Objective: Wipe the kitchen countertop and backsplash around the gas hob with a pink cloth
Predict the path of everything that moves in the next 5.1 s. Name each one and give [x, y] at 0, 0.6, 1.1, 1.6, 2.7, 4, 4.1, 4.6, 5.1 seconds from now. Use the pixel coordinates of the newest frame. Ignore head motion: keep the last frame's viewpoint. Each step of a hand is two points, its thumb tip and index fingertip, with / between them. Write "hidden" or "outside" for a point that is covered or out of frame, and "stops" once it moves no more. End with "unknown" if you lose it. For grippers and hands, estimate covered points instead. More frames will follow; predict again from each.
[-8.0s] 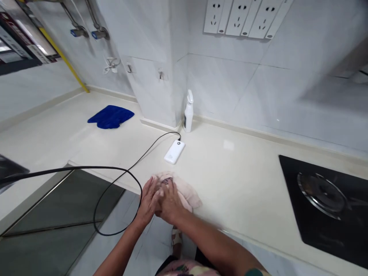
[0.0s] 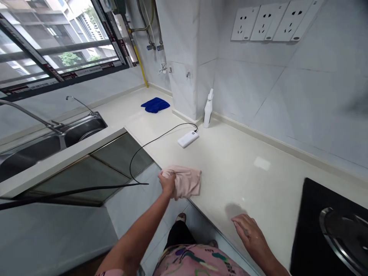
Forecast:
pink cloth: [183, 182] [174, 171] [184, 179] [250, 244] outside [287, 268] [251, 235] [221, 207] [218, 215]
left hand: [171, 170]/[166, 170] [173, 167]/[171, 168] [176, 180]/[177, 185] [194, 189]/[194, 186] [212, 194]/[209, 190] [222, 214]/[224, 213] [222, 217]/[224, 212] [228, 198]/[226, 196] [213, 185]/[204, 185]
right hand: [236, 223]/[231, 222] [181, 184]/[182, 174] [178, 191]/[182, 178] [255, 255]/[251, 244] outside [269, 255]/[275, 261] [240, 230]/[245, 232] [231, 222]/[237, 214] [237, 251]/[238, 261]

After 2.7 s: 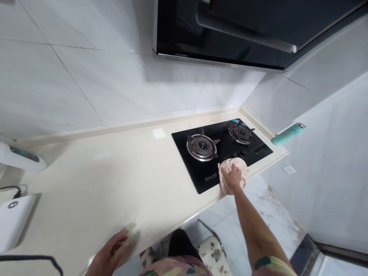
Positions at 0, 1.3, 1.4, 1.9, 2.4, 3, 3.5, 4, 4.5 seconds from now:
pink cloth: [233, 175] [202, 199] [181, 213] [147, 239] [147, 259] outside [116, 262] [142, 235] [140, 247]
left hand: [129, 244]/[127, 238] [154, 241]/[156, 234] [154, 246]/[155, 233] [141, 231]/[144, 221] [110, 255]/[104, 264] outside outside [100, 273]/[110, 272] [79, 263]/[87, 266]
right hand: [225, 167]/[233, 164] [195, 206]/[198, 204] [175, 221]/[178, 216] [163, 237]/[162, 221] [181, 249]/[186, 252] [198, 264]/[200, 264] [197, 211]/[193, 199] [184, 232]/[186, 226] [194, 217]/[195, 222]

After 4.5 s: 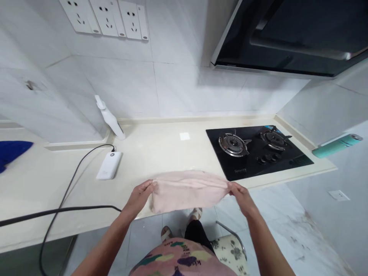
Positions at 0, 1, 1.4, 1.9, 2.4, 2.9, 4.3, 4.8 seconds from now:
pink cloth: [189, 191] [191, 180] [196, 180] [193, 185] [184, 168] [183, 165] [196, 170] [193, 172]
left hand: [158, 184]/[157, 191] [153, 165]/[154, 172] [143, 161]/[140, 173] [120, 152]/[122, 159] [151, 139]/[150, 146] [152, 135]/[145, 143] [136, 139]/[136, 143] [128, 141]/[130, 145]
right hand: [228, 183]/[227, 192] [236, 154]/[233, 154] [248, 163]/[246, 156] [270, 156]/[260, 155] [207, 137]/[210, 139] [217, 142]/[220, 148] [272, 154]/[265, 160] [269, 154]/[263, 163]

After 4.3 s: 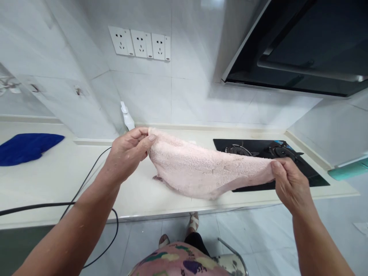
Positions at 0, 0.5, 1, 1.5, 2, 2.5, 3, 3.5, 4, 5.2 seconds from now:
pink cloth: [202, 169] [199, 170] [196, 176] [184, 167] [187, 173] [185, 180] [168, 173] [174, 171] [165, 181] [184, 194]
left hand: [157, 136]/[155, 140] [152, 136]/[152, 141] [125, 146]/[126, 147] [163, 140]/[160, 144] [156, 183]/[152, 189] [164, 184]/[166, 184] [146, 196]/[147, 194] [165, 156]/[162, 154] [160, 174]/[159, 180] [166, 196]/[157, 206]
right hand: [273, 163]/[268, 169] [270, 162]/[266, 171] [285, 174]/[280, 177] [213, 137]/[216, 137] [220, 179]/[220, 180] [186, 170]/[197, 164] [160, 162]/[165, 153] [190, 170]/[192, 173] [176, 175]/[177, 175] [195, 192]/[191, 188]

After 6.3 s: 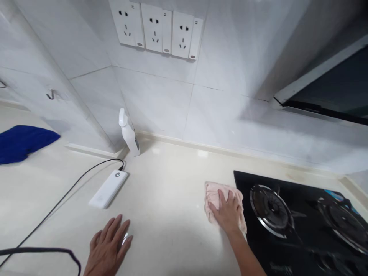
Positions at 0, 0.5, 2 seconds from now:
pink cloth: [225, 207] [189, 161] [158, 210]
right hand: [213, 203]/[221, 191] [176, 156]/[188, 150] [137, 227]/[144, 204]

